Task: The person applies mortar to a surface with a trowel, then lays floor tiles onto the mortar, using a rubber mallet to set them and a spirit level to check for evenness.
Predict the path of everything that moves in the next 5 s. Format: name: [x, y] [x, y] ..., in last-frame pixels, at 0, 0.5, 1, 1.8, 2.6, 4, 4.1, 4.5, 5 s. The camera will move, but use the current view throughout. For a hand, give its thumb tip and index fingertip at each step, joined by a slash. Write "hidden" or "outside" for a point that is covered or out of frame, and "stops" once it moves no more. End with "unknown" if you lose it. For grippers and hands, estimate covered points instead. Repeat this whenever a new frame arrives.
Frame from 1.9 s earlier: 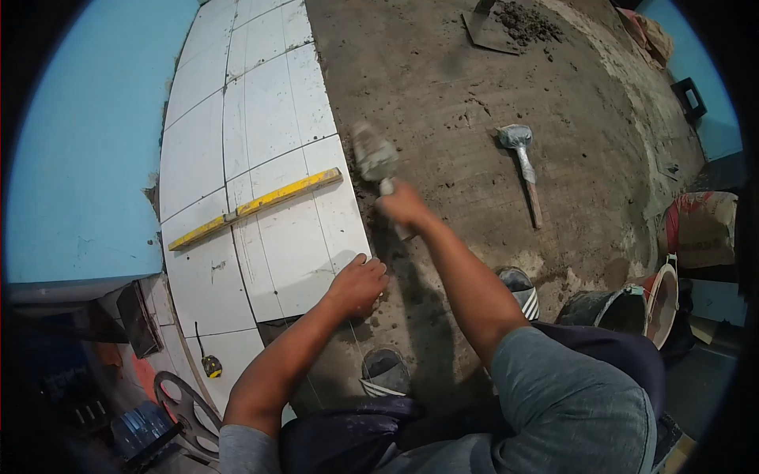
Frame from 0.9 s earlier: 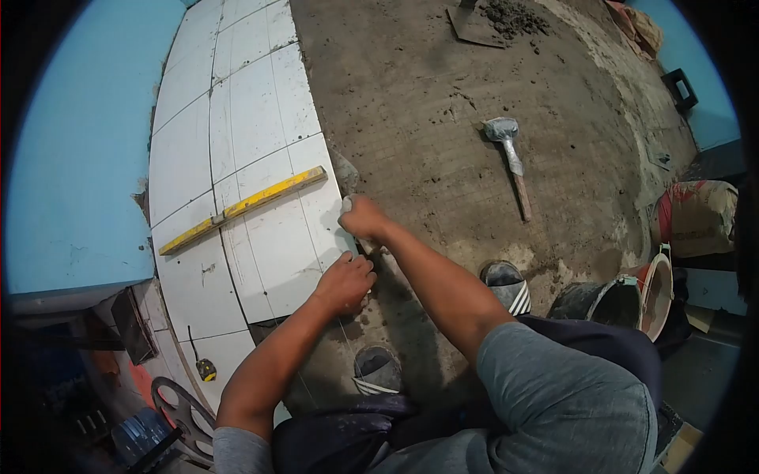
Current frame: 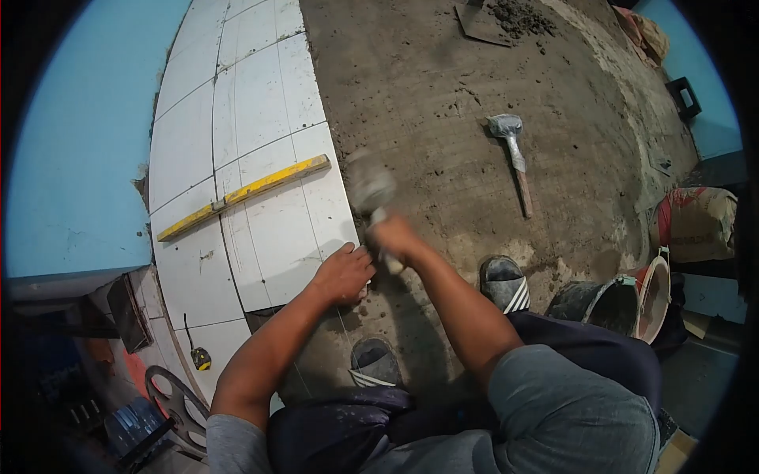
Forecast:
pointed mortar trowel: [374, 193] [359, 175] [348, 167] [387, 167] [361, 199] [363, 211] [376, 191] [383, 161] [356, 180]
left hand: [359, 295]/[361, 278] [362, 291]/[364, 272] [363, 290]/[366, 269] [361, 291]/[365, 269] [359, 288]/[364, 272] [371, 280]/[355, 257] [372, 277]/[351, 249] stops
right hand: [372, 232]/[372, 226] [365, 204]/[365, 200] [349, 200]/[351, 191] [373, 214]/[372, 207] [366, 235]/[364, 228] [367, 252]/[367, 239] [380, 236]/[379, 227] [373, 208]/[373, 202] [360, 213]/[362, 210]

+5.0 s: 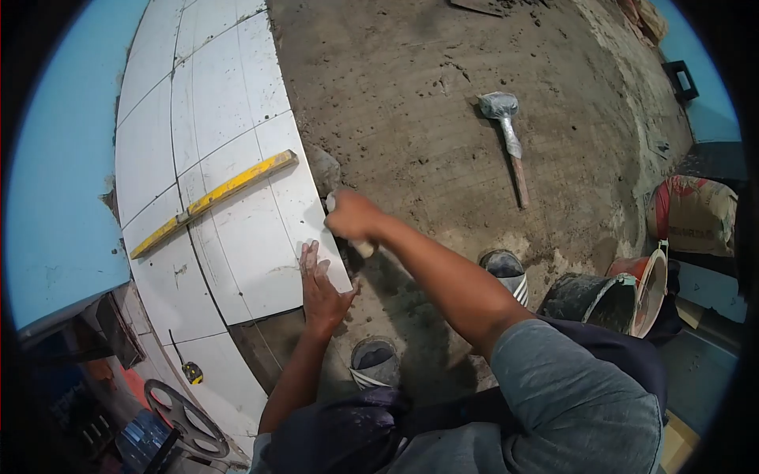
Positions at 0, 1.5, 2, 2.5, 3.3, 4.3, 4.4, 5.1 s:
pointed mortar trowel: [327, 178] [347, 238] [381, 216] [393, 170] [331, 161] [557, 51] [552, 34] [542, 12]
left hand: [355, 279]/[331, 261] [346, 282]/[324, 267] [351, 280]/[325, 267] [351, 281]/[326, 268] [361, 298]/[337, 265] [442, 154]/[409, 102] [440, 153]/[409, 102] [434, 149]/[407, 105]
right hand: [334, 217]/[337, 210] [352, 288]/[356, 267] [373, 279]/[373, 263] [375, 228]/[394, 216] [340, 202]/[352, 200] [566, 73]/[566, 77] [560, 53]/[560, 58] [542, 28]/[544, 30]

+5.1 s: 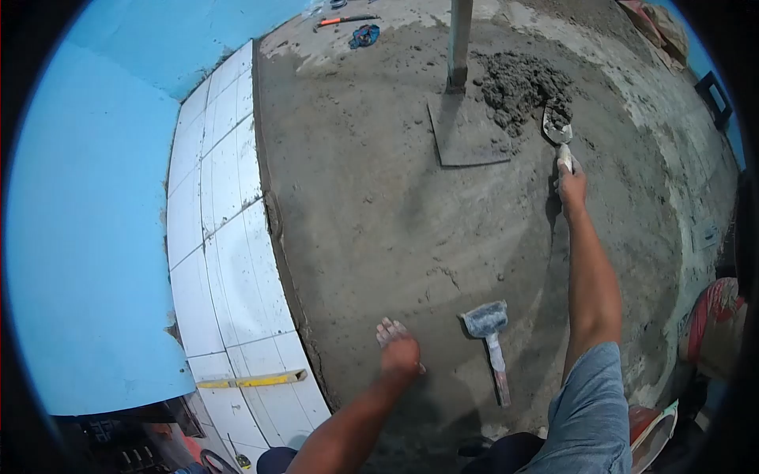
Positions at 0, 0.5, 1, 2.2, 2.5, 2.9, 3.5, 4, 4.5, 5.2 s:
pointed mortar trowel: [559, 130] [512, 265] [334, 382] [327, 401] [331, 391] [320, 399] [329, 393] [386, 366] [318, 398] [332, 404]
left hand: [417, 365]/[393, 323] [415, 373]/[391, 336] [342, 471]/[344, 462] [348, 457]/[349, 453] stops
right hand: [559, 161]/[564, 157] [519, 333]/[529, 305] [377, 423]/[371, 399] [338, 434]/[345, 421] [339, 422]/[349, 409] [332, 428]/[340, 415] [342, 429]/[349, 416] [387, 404]/[398, 392] [334, 435]/[339, 419] [340, 436]/[351, 424]

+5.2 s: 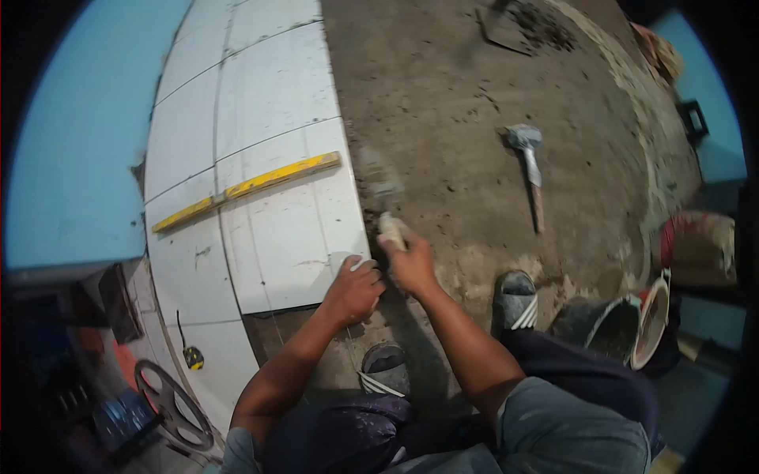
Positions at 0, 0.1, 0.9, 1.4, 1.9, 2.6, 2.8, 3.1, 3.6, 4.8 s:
pointed mortar trowel: [382, 190] [387, 186] [365, 178] [359, 166] [377, 164] [533, 84] [594, 98] [586, 98] [597, 72] [576, 94]
left hand: [374, 302]/[379, 291] [375, 301]/[378, 291] [375, 298]/[376, 293] [372, 298]/[374, 295] [375, 299]/[374, 296] [378, 303]/[379, 297] [396, 264]/[399, 254] [467, 169]/[454, 131] [480, 163]/[453, 117] [471, 185]/[463, 171]
right hand: [386, 241]/[395, 231] [385, 237]/[391, 233] [376, 221]/[377, 215] [366, 202]/[370, 193] [370, 215]/[374, 207] [555, 117]/[559, 120] [601, 137]/[603, 132] [592, 130]/[596, 126] [597, 91]/[602, 96] [602, 147]/[600, 136]

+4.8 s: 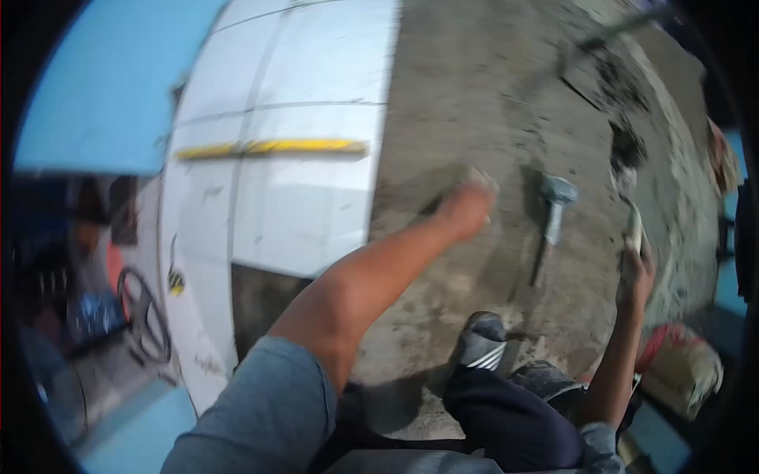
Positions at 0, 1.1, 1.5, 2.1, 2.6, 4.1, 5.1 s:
pointed mortar trowel: [626, 175] [287, 334] [288, 370] [284, 328] [276, 296] [276, 343] [273, 307]
thin guide string: hidden [262, 302] [261, 281] stops
left hand: [485, 220]/[483, 203] [262, 367]/[257, 360] [254, 345]/[250, 340] [252, 340]/[249, 334] [247, 338]/[246, 332] stops
right hand: [627, 242]/[631, 227] [331, 344]/[331, 344] [327, 380]/[324, 361] [325, 341]/[327, 323] [316, 319]/[315, 299] [317, 348]/[312, 330] [316, 326]/[312, 304]

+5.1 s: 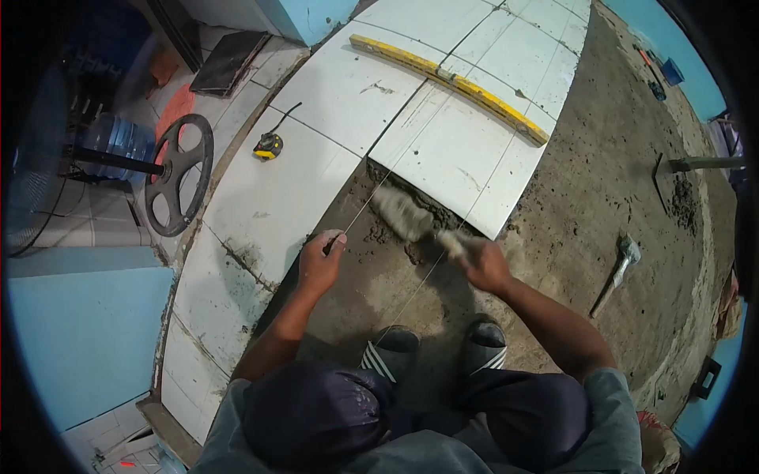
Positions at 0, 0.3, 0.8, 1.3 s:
pointed mortar trowel: [409, 218] [415, 212] [375, 268] [400, 248]
right hand: [453, 255]/[454, 233] [456, 253]/[458, 233] [436, 296]/[430, 277] [452, 277]/[452, 263]

